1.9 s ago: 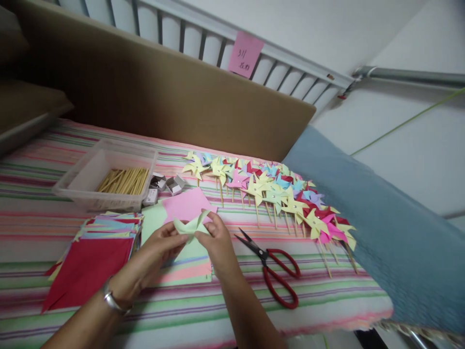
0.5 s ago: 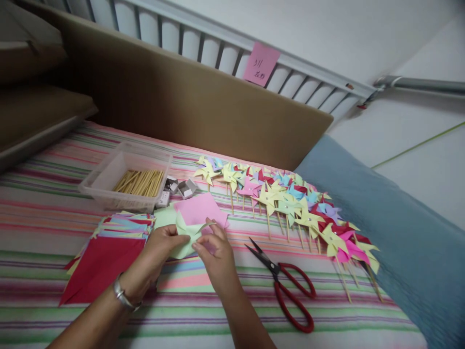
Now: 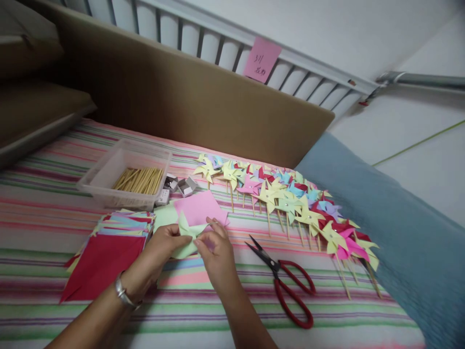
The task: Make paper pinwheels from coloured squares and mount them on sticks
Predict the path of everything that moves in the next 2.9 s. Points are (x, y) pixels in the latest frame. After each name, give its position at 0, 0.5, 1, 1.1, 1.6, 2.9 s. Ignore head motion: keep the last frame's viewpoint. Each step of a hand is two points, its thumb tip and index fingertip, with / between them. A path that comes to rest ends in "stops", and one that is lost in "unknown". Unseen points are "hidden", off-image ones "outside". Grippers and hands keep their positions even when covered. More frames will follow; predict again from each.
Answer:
light green paper pinwheel: (189, 237) (191, 238) (191, 236) (193, 238) (180, 225) (88, 182)
left hand: (196, 236)/(194, 236) (198, 239)/(196, 237) (197, 237)/(197, 237) (198, 240)/(198, 238) (181, 226)/(181, 221) (94, 180)/(95, 186)
right hand: (198, 241)/(196, 244) (200, 241)/(197, 245) (196, 239)/(194, 234) (195, 241)/(193, 238) (206, 228)/(201, 228) (194, 192)/(190, 194)

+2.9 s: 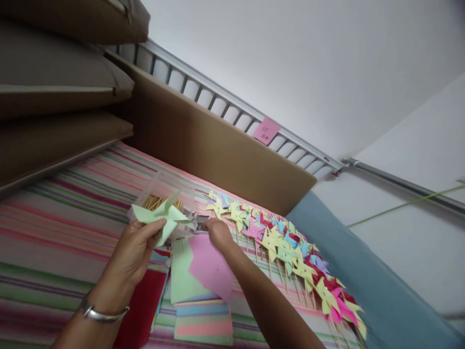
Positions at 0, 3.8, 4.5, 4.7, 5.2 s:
light green paper pinwheel: (164, 217) (209, 250) (212, 257) (214, 261) (222, 280)
small metal pin: hidden (222, 280) (227, 281) (235, 278) (226, 283)
left hand: (171, 217)/(167, 221) (214, 254)/(205, 254) (215, 261)/(211, 262) (219, 265)/(215, 265) (231, 280)/(229, 273)
right hand: (210, 228)/(205, 230) (227, 283)/(221, 281) (231, 285)/(226, 284) (237, 280)/(235, 281) (229, 284)/(227, 283)

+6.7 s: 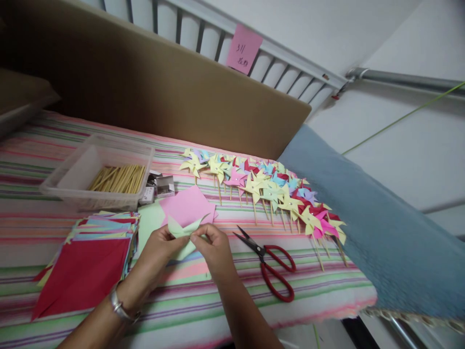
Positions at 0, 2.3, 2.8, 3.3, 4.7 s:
light green paper pinwheel: (185, 235) outside outside outside (192, 239)
left hand: (195, 234)/(195, 228) outside unknown
right hand: (194, 236)/(195, 239) (104, 179)/(105, 180) unknown

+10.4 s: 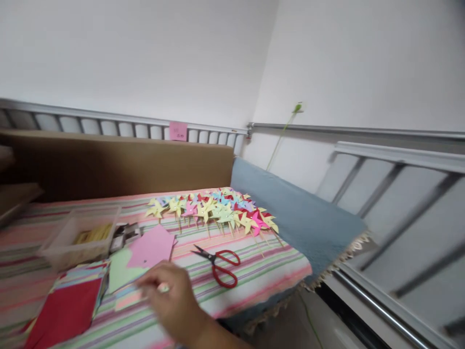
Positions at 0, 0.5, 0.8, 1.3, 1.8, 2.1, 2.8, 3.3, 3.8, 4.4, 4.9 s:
red paper square: (67, 312) (67, 312) (67, 312) (67, 312) (78, 307) (75, 310) (73, 309) (89, 292) (134, 297) (117, 310) (113, 314)

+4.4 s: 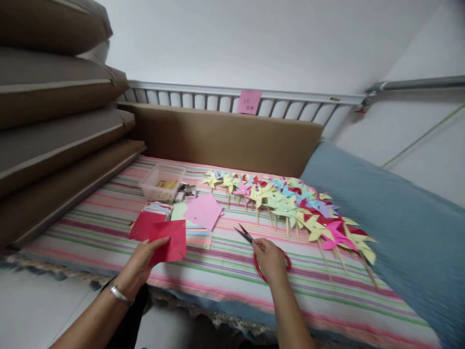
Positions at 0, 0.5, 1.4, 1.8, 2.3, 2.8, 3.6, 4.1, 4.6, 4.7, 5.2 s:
red paper square: (167, 241) (164, 243) (166, 236) (164, 238) (164, 243) (164, 245) (164, 244) (153, 242) (195, 292) (199, 282) (186, 256)
red-handled scissors: (260, 249) (259, 249) (237, 270) (209, 301) (206, 300) (206, 301) (206, 299) (214, 284) (224, 274) (230, 269) (225, 271)
left hand: (169, 238)/(167, 236) (169, 239)/(166, 238) (171, 231)/(167, 227) (168, 235)/(166, 230) (169, 240)/(168, 237) (169, 241)/(169, 237) (169, 240)/(169, 236) (159, 238)/(158, 234) (197, 280)/(199, 276) (195, 261)/(199, 260) (190, 253)/(193, 250)
right hand: (253, 243)/(249, 242) (262, 255)/(261, 242) (230, 275)/(222, 258) (192, 302)/(191, 299) (187, 302)/(187, 299) (187, 302)/(188, 300) (187, 302)/(188, 299) (211, 290)/(200, 276) (209, 279)/(210, 261) (215, 270)/(218, 255) (210, 269)/(212, 256)

